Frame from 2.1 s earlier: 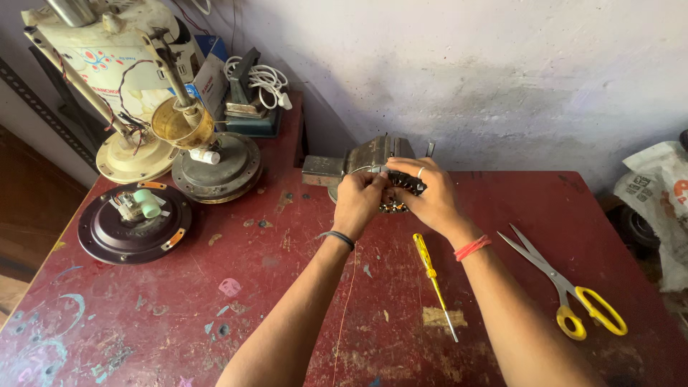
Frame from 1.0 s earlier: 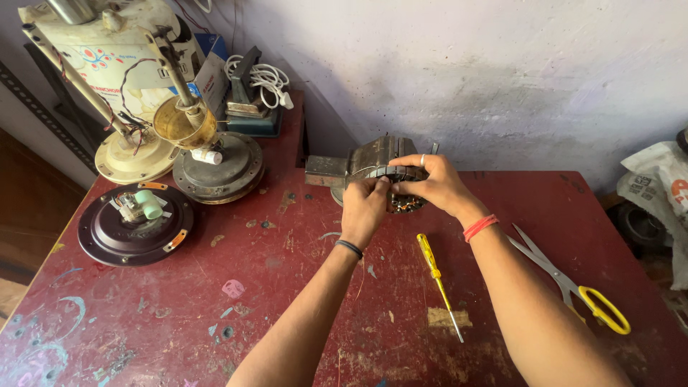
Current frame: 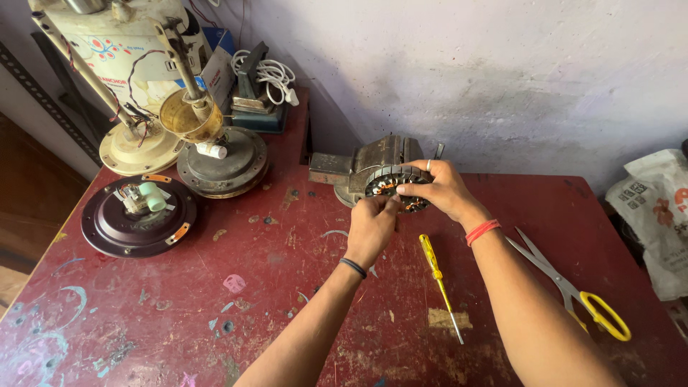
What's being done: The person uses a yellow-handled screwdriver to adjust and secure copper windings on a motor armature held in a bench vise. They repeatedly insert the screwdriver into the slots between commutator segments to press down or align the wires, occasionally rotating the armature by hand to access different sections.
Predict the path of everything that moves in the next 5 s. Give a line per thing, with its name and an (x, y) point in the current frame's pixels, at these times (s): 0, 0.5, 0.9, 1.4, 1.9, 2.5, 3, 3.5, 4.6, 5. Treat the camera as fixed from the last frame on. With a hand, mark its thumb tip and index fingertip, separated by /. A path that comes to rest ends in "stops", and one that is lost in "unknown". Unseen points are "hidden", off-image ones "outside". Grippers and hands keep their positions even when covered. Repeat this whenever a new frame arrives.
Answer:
left hand: (395, 195)/(403, 210) (398, 209)/(406, 223) (399, 219)/(406, 227) (391, 236)/(406, 230) (411, 266)/(424, 259) (390, 174)/(399, 192) (391, 175)/(400, 191) (393, 185)/(402, 201) (398, 213)/(404, 231) (401, 227)/(405, 245)
right hand: (401, 190)/(397, 173) (403, 192)/(402, 169) (402, 192)/(404, 173) (405, 188)/(404, 171) (397, 200)/(398, 190) (405, 188)/(409, 184) (404, 184)/(408, 163) (405, 184)/(402, 168) (402, 188)/(401, 171) (402, 191)/(404, 162)

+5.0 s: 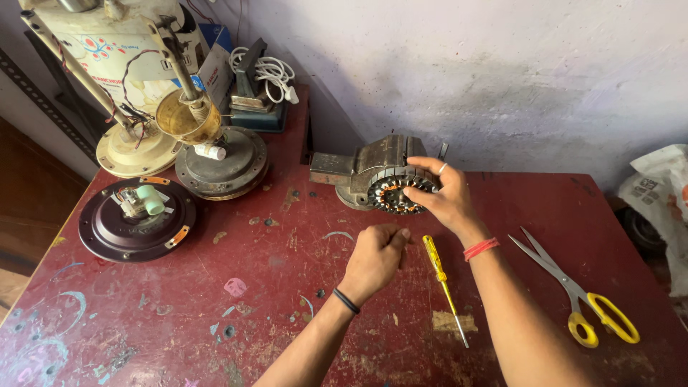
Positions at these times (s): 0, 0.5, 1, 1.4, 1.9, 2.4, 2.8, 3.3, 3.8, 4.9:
yellow-handled screwdriver: (444, 283) (444, 283) (437, 286) (495, 262) (466, 248) (457, 235) (459, 230) (463, 229) stops
left hand: (405, 229)/(410, 248) (396, 283)/(391, 303) (321, 295)/(321, 292) (272, 208)/(265, 216) stops
right hand: (406, 191)/(407, 162) (423, 196)/(432, 166) (436, 312)/(445, 304) (454, 283)/(456, 279) (430, 228)/(443, 230) (425, 215)/(437, 222) (425, 213)/(438, 224) (429, 208)/(440, 219) (426, 207)/(439, 216) (425, 204)/(436, 210)

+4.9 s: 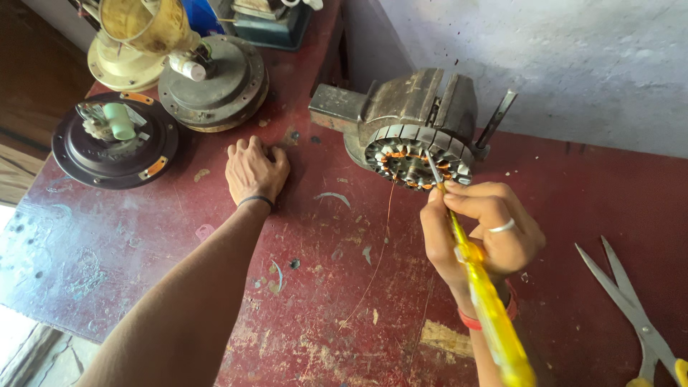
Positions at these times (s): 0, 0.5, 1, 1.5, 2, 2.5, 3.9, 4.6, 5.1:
yellow-handled screwdriver: (470, 256) (529, 237) (507, 263) (474, 269) (492, 264) (492, 272) (468, 268) (478, 268) (484, 277)
left hand: (275, 150)/(263, 156) (360, 144)/(365, 104) (403, 167)/(424, 123) (397, 165)/(421, 116) (403, 168)/(422, 113) (403, 175)/(424, 118) (391, 198)/(400, 203) (398, 206)/(405, 201) (407, 163)/(417, 110)
right hand: (441, 189)/(453, 203) (456, 173)/(467, 163) (446, 206)/(455, 193) (434, 208)/(441, 198) (441, 209)/(450, 201) (449, 205)/(457, 201) (429, 205)/(436, 201) (437, 203)/(441, 198) (445, 200)/(457, 201)

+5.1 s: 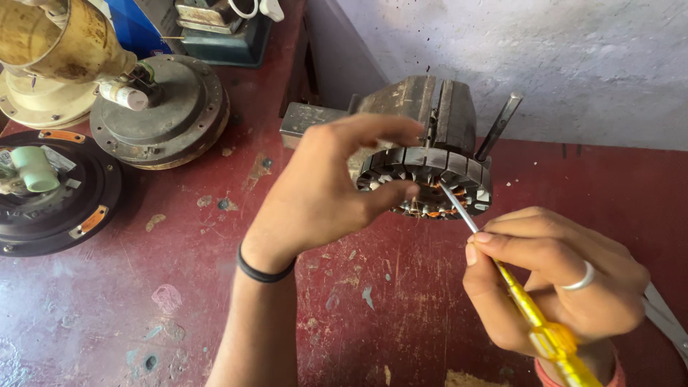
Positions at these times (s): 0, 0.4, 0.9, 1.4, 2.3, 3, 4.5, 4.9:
yellow-handled screwdriver: (548, 335) (505, 333) (479, 321) (474, 316) (552, 300) (474, 318) (634, 290) (642, 244)
thin copper wire: (384, 255) (384, 255) (384, 255) (384, 255) (384, 255) (384, 255) (384, 255) (378, 292)
left hand: (416, 192)/(423, 127) (419, 192)/(431, 146) (419, 191)/(428, 150) (418, 194)/(429, 150) (399, 190)/(427, 135) (405, 194)/(427, 145) (387, 189)/(364, 187) (411, 238)/(422, 237)
right hand: (472, 234)/(492, 237) (449, 237)/(460, 239) (438, 228)/(448, 227) (429, 226)/(445, 222) (449, 238)/(449, 220) (413, 239)/(425, 228) (522, 224)/(543, 219) (550, 177)/(528, 177)

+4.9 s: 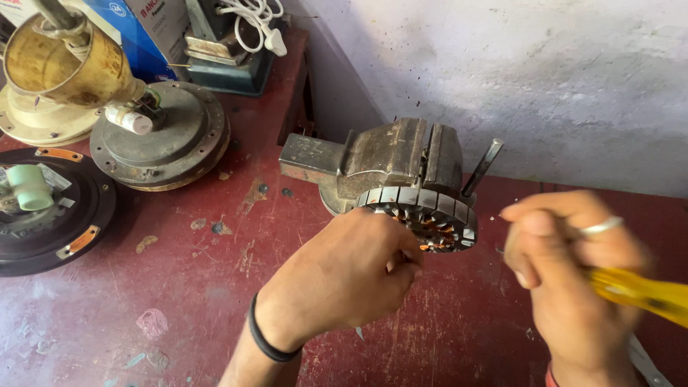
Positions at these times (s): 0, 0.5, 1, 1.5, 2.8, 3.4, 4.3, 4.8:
yellow-handled screwdriver: (618, 286) (447, 283) (508, 232) (517, 193) (448, 255) (496, 186) (495, 243) (527, 235)
thin copper wire: (377, 327) (369, 380) hidden hidden hidden hidden hidden hidden
left hand: (408, 269)/(418, 268) (401, 353)/(399, 343) (409, 201)/(391, 182) (417, 196)/(382, 200) (357, 297)/(373, 285) (405, 208)/(406, 243) (402, 224)/(391, 252) (399, 220)/(391, 242)
right hand: (538, 219)/(517, 217) (425, 258)/(415, 243) (438, 228)/(431, 231) (442, 202)/(448, 184) (452, 262)/(435, 241) (470, 210)/(475, 195) (423, 233)/(426, 185) (419, 232)/(417, 193)

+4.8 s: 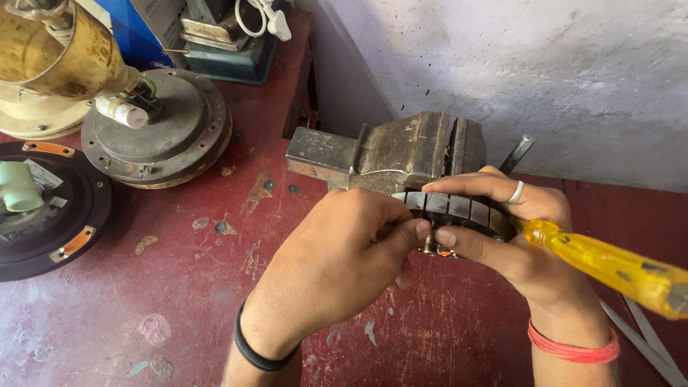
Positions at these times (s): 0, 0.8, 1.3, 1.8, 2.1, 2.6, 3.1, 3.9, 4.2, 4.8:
yellow-handled screwdriver: (564, 245) (562, 229) (563, 227) (565, 221) (551, 234) (507, 252) (523, 290) (534, 278) (511, 277) (493, 282)
left hand: (421, 228)/(410, 251) (400, 241)/(393, 254) (418, 284)/(408, 298) (405, 307)/(412, 310) (410, 316)/(414, 320) (436, 364)/(436, 364) outside (424, 225)/(419, 259) (431, 211)/(423, 248) (443, 216)/(428, 236)
right hand: (439, 239)/(437, 196) (435, 240)/(433, 200) (435, 243)/(435, 203) (436, 241)/(437, 199) (442, 238)/(450, 199) (436, 234)/(451, 194) (448, 266)/(456, 237) (454, 252)/(458, 239) (450, 256)/(468, 212) (437, 246)/(443, 194)

